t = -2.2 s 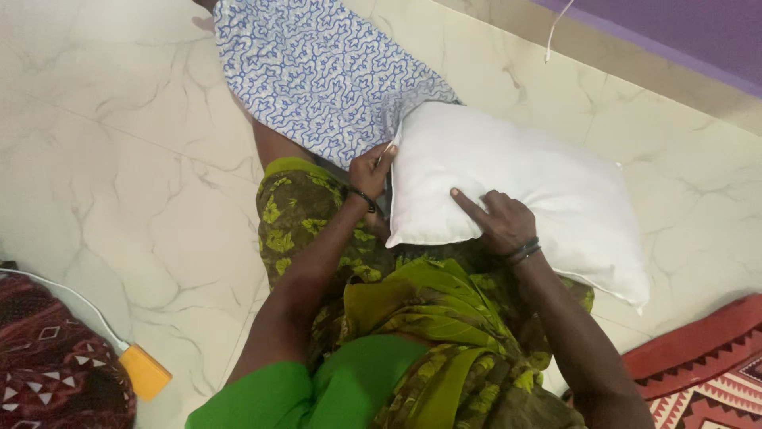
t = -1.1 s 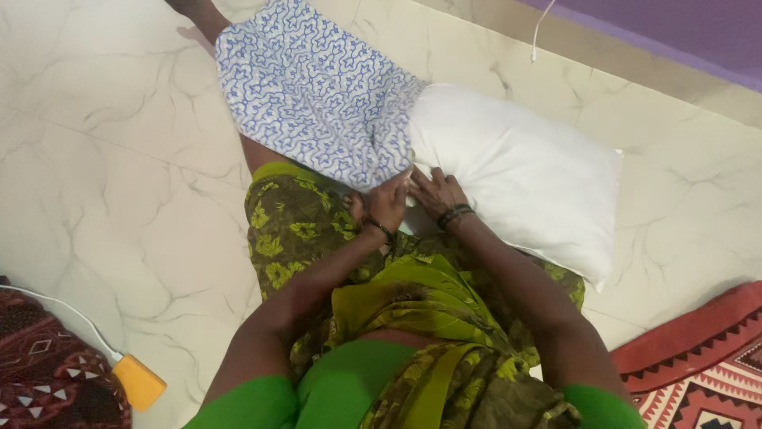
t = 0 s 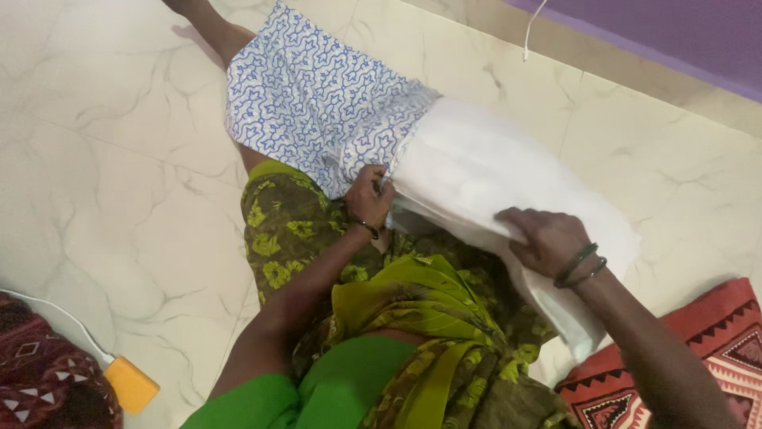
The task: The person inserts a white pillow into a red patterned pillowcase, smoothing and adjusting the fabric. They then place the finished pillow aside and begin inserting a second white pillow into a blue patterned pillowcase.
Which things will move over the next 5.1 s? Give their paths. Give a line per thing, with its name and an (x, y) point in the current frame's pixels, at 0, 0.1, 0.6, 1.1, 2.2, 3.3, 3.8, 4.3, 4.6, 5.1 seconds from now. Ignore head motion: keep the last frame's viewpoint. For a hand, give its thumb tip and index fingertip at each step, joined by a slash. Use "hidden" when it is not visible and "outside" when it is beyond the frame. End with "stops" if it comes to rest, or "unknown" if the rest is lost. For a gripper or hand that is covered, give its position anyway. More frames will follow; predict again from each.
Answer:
white pillow: (500, 197) (505, 221) (532, 229) (507, 218) (553, 244) (545, 229) (564, 226) (577, 244) (580, 254) (549, 236)
blue patterned pillowcase: (321, 105) (323, 105) (342, 123) (344, 122) (403, 122) (420, 119) (460, 116) (489, 117) (454, 154) (402, 172)
left hand: (390, 184)/(383, 172) (390, 189)/(384, 180) (429, 219)/(425, 212) (416, 225)/(406, 216) (501, 197)/(498, 198) (417, 179)/(417, 163) (425, 191)/(417, 176) (459, 198)/(448, 194) (489, 263)/(473, 257) (463, 263)/(456, 254)
right hand: (504, 243)/(499, 217) (485, 264)/(474, 252) (420, 229)/(415, 198) (479, 153)/(519, 121) (449, 206)/(457, 179) (430, 214)/(426, 187) (488, 186)/(500, 164) (516, 212)/(537, 196) (461, 231)/(476, 208) (454, 236)/(448, 200)

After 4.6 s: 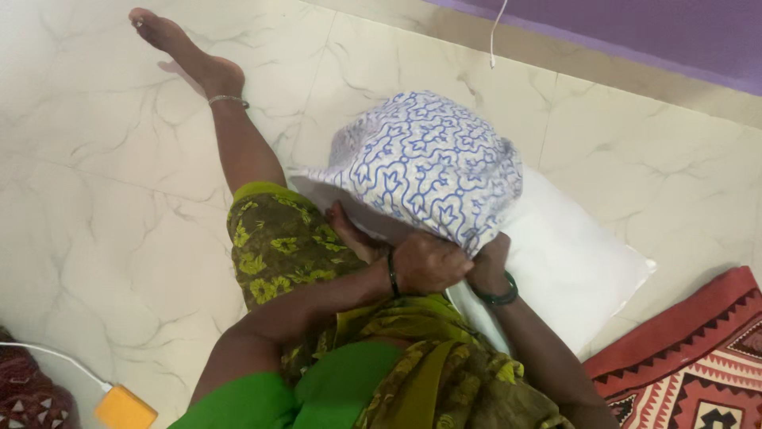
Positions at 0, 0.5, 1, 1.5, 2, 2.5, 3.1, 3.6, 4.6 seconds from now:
white pillow: (554, 256) (528, 240) (509, 247) (513, 245) (515, 268) (579, 285) (515, 255) (547, 252) (522, 259)
blue patterned pillowcase: (426, 164) (382, 184) (380, 183) (362, 158) (358, 156) (425, 174) (452, 136) (439, 148) (411, 147)
left hand: (468, 269)/(452, 265) (448, 272)/(442, 263) (438, 265)/(427, 266) (462, 177)/(448, 140) (440, 164)/(437, 163) (549, 260)/(534, 255) (468, 210)/(466, 181) (459, 217)/(460, 212) (486, 262)/(460, 260)
right hand: (438, 240)/(450, 216) (436, 245)/(428, 210) (504, 178)/(527, 180) (481, 247)/(500, 222) (458, 290)/(475, 257) (477, 238)/(501, 227) (518, 204)/(550, 185) (438, 278)/(467, 225) (484, 231)/(487, 212)

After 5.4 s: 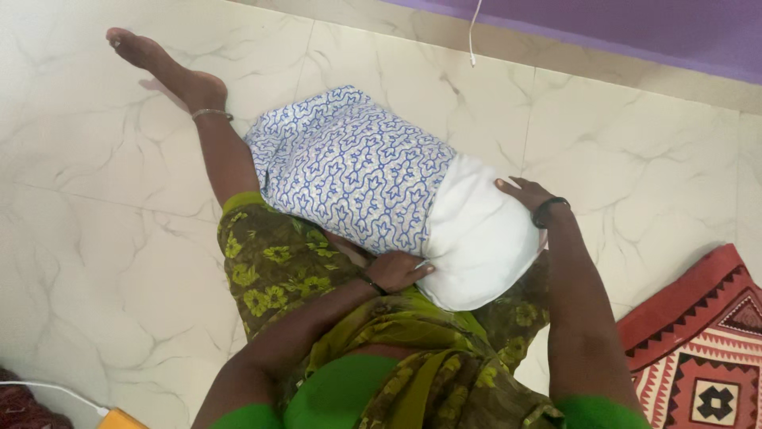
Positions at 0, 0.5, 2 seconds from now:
white pillow: (476, 226) (469, 187) (380, 278)
blue patterned pillowcase: (351, 167) (383, 114) (421, 131)
left hand: (430, 272)/(417, 274) (381, 220)/(369, 220) (494, 309)/(492, 303)
right hand: (492, 187)/(514, 179) (502, 212)/(491, 189) (474, 240)/(475, 238)

